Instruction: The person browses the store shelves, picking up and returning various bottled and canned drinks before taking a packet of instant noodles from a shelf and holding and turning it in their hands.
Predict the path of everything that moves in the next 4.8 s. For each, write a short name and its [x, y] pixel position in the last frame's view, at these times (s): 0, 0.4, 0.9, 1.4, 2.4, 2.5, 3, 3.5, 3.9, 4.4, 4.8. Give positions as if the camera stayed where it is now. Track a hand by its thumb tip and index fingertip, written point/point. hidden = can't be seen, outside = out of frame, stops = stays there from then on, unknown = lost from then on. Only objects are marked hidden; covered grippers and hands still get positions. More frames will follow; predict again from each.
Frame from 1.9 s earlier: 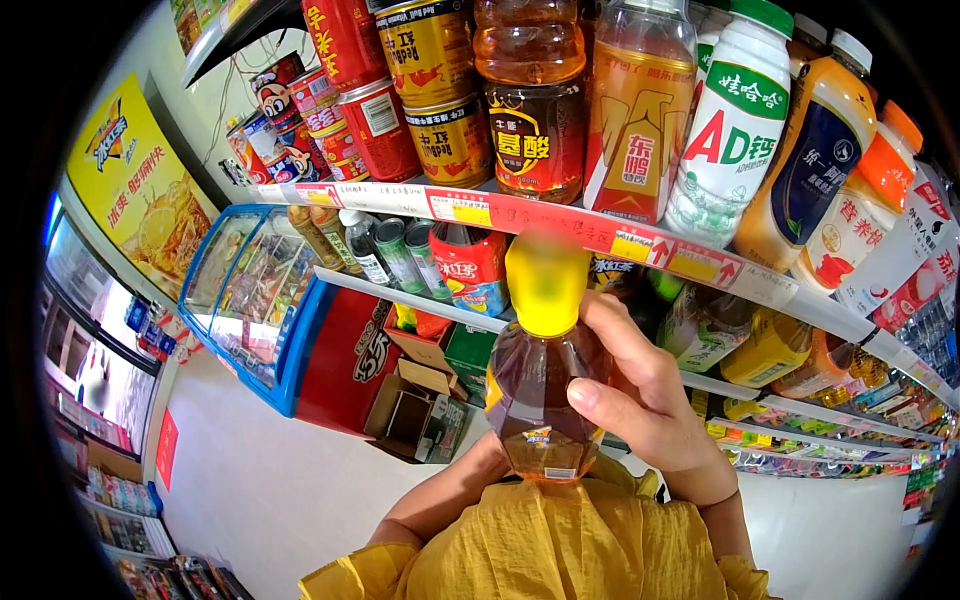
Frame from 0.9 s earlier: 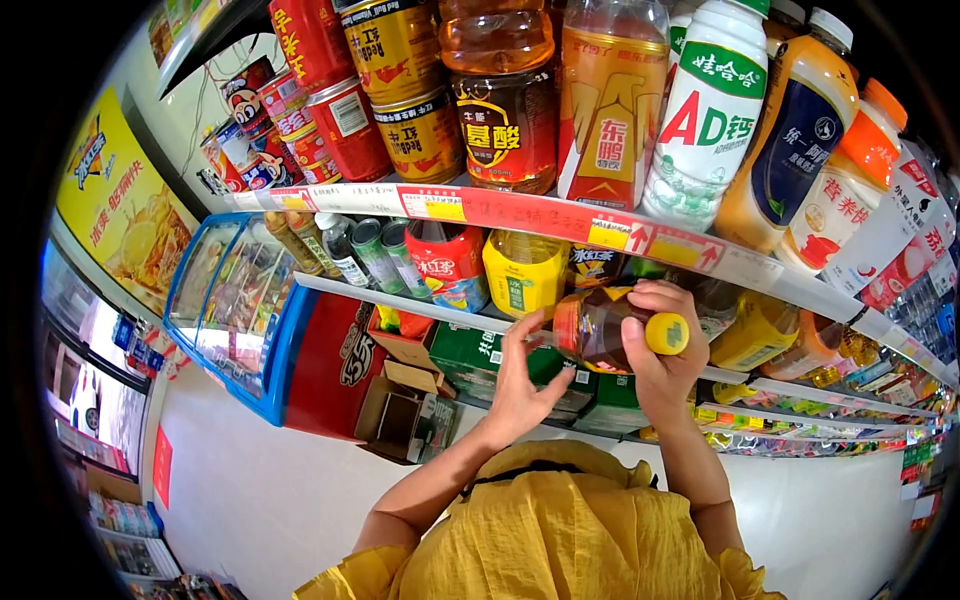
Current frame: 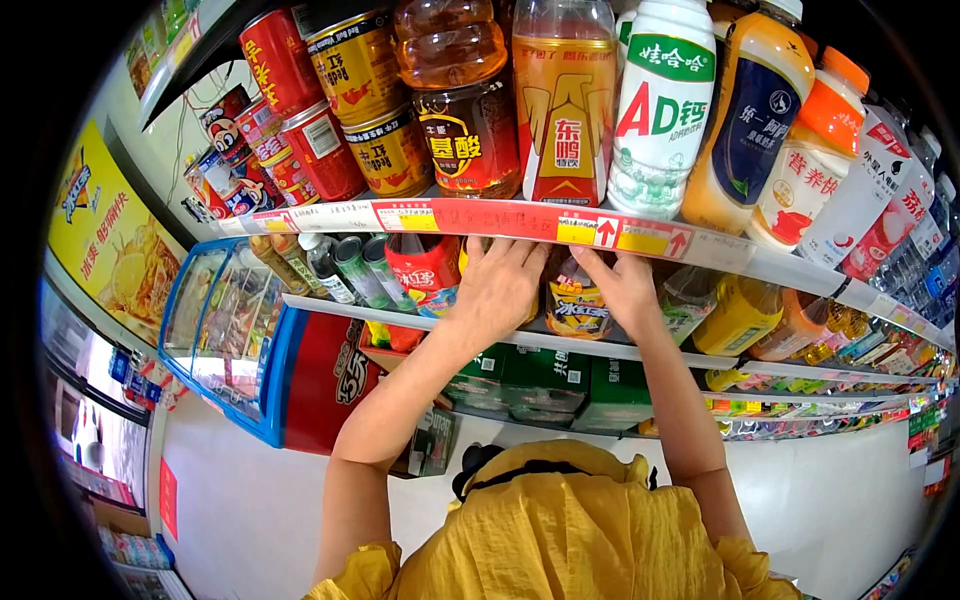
amber energy drink bottle with black cap: [462, 90] [462, 90] [462, 90] [462, 90] [462, 90] [462, 90] [462, 90] [472, 84] [454, 49] [445, 276] [364, 309]
left hand: [533, 272]/[541, 235] [522, 265]/[532, 230] [533, 270]/[516, 217] [530, 272]/[516, 217] [509, 302]/[502, 251] [514, 305]/[511, 255] [522, 348]/[530, 313] [478, 346]/[485, 313] [442, 284]/[372, 193] [432, 380]/[410, 279] [323, 384]/[397, 322]
right hand: [571, 249]/[584, 230] [623, 201]/[627, 190] [617, 169]/[623, 157] [631, 185]/[635, 167] [591, 309]/[587, 281] [578, 314]/[570, 284] [491, 124]/[501, 14] outside unknown

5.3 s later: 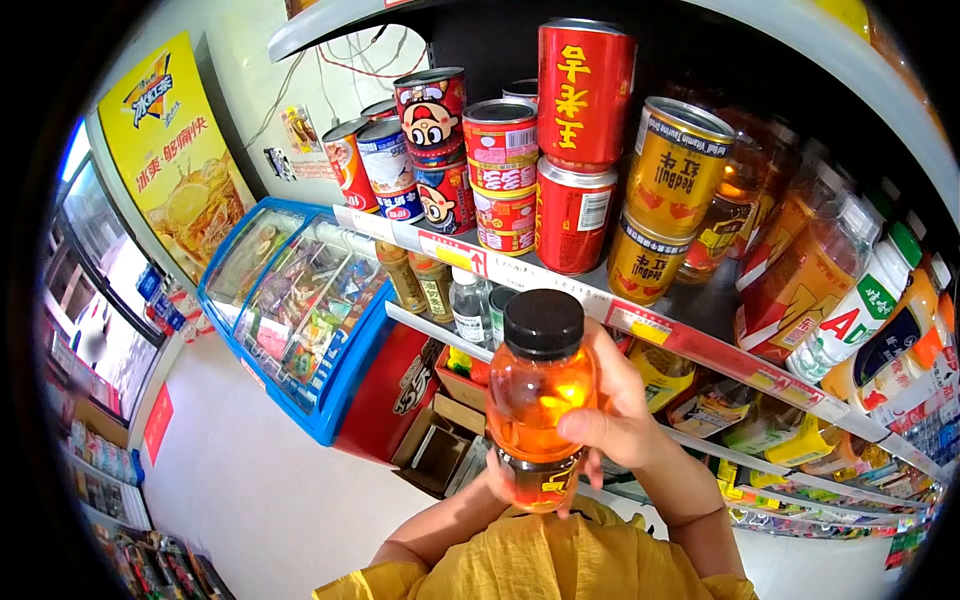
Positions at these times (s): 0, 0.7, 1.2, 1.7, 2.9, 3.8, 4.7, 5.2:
amber energy drink bottle with black cap: [542, 408] [536, 429] [542, 437] [564, 425] [561, 435] [545, 441] [503, 452] [500, 447]
left hand: [498, 430]/[585, 422] [510, 473]/[582, 434] [511, 449]/[590, 471] [549, 483]/[576, 407] [527, 480]/[609, 431] [545, 461]/[574, 384] [506, 467]/[528, 378] [508, 471]/[525, 375]
right hand: [552, 422]/[539, 312] [554, 438]/[538, 356] [562, 417]/[533, 362] [574, 416]/[567, 356] [607, 394]/[575, 352] [562, 451]/[559, 365] [492, 510]/[529, 415] [506, 506]/[539, 406]

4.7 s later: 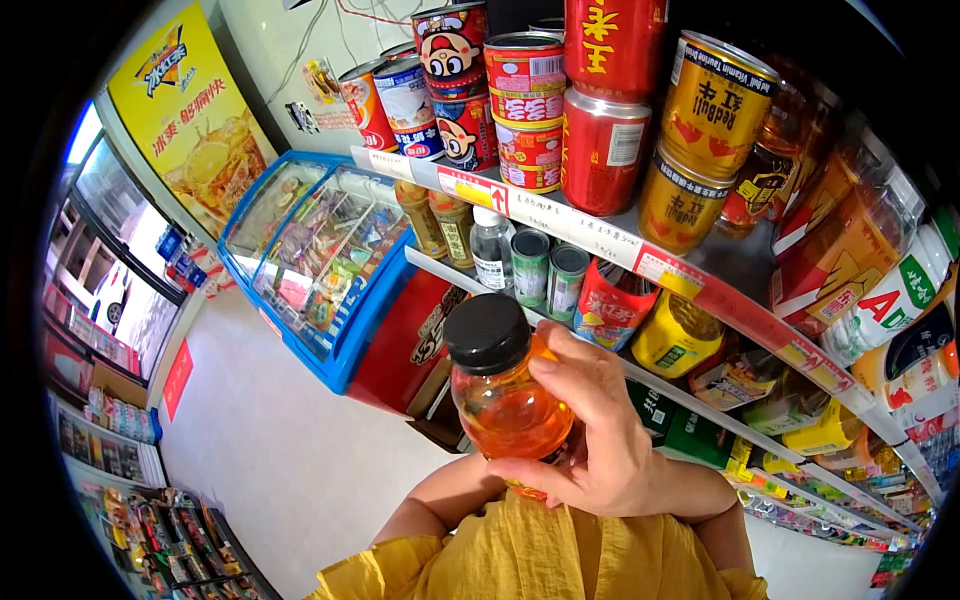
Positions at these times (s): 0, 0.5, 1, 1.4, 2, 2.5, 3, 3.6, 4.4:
amber energy drink bottle with black cap: [514, 405] [512, 399] [716, 331] [749, 291] [839, 185] [799, 200] [791, 206] [791, 206] hidden
left hand: [515, 421]/[547, 326] [517, 425]/[543, 322] [686, 434]/[676, 297] [729, 396]/[706, 275] [654, 406]/[677, 367] [628, 433]/[648, 415] [620, 476]/[639, 468] [664, 559]/[676, 549] outside
right hand: [494, 467]/[541, 359] [509, 464]/[554, 349] [767, 376]/[820, 235] [841, 219]/[860, 165] unknown

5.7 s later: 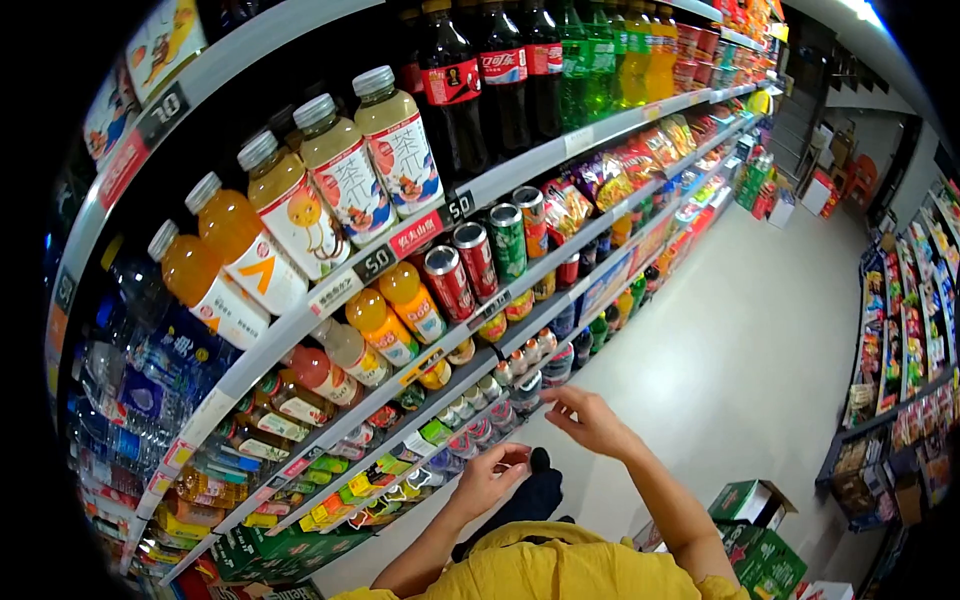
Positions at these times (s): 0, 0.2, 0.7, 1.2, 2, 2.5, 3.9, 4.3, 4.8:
red, white and yellow instant noodle packet: [564, 207] [564, 207] [564, 207] [573, 198] [634, 174] [634, 183] [627, 189] [639, 198] [641, 194]
left hand: [523, 466]/[526, 449] [517, 402]/[519, 387] [566, 299]/[569, 285] [583, 239]/[571, 225] [637, 211]/[620, 198] [645, 223]/[655, 211] [627, 218]/[603, 212] [620, 214]/[609, 212] [614, 213]/[612, 215]
right hand: [550, 416]/[542, 395] [546, 312]/[541, 287] [563, 228]/[540, 192] [573, 208]/[556, 185] [629, 180]/[608, 159] [662, 171]/[625, 179] [638, 186]/[614, 193] stops

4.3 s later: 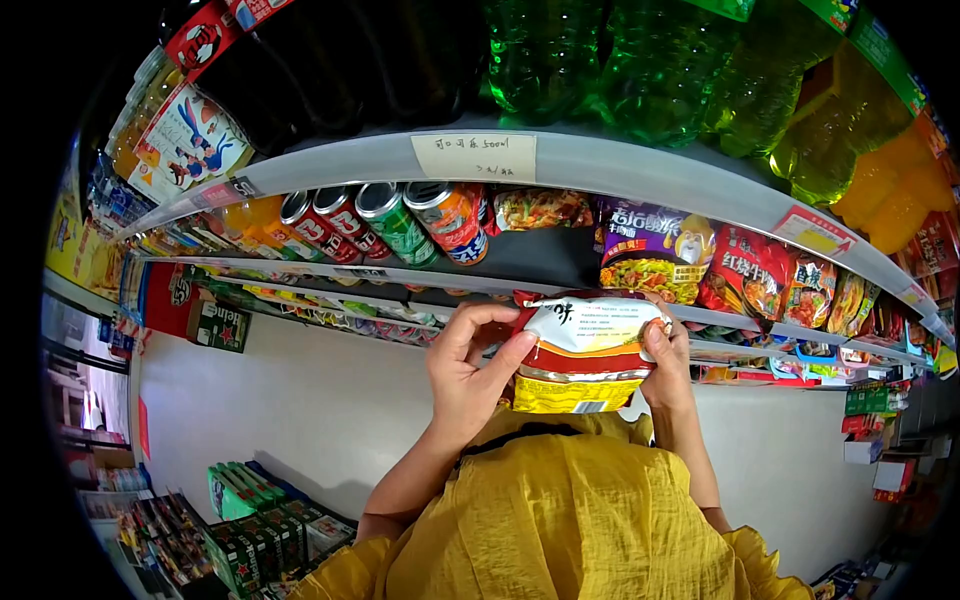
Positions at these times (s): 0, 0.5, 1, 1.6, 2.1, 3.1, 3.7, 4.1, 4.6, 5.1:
red, white and yellow instant noodle packet: [582, 354] [579, 354] [571, 343] [527, 335] [530, 334] [532, 338] [525, 318] [517, 323] [510, 336] [508, 330]
left hand: [526, 339]/[514, 318] [497, 331]/[495, 330] [494, 336]/[488, 299] [479, 359]/[471, 310] [481, 357]/[475, 311] [464, 340]/[475, 305] [458, 319]/[475, 305] [432, 324]/[455, 305] [399, 337]/[428, 309] [397, 354]/[426, 312]
right hand: [649, 327]/[631, 294] [657, 320]/[639, 293] [649, 324]/[638, 286] [621, 353]/[623, 314] [623, 334]/[631, 316] [600, 350]/[613, 322] [624, 351]/[614, 348] [619, 380]/[616, 399] [628, 423]/[629, 431] [611, 388]/[613, 363]

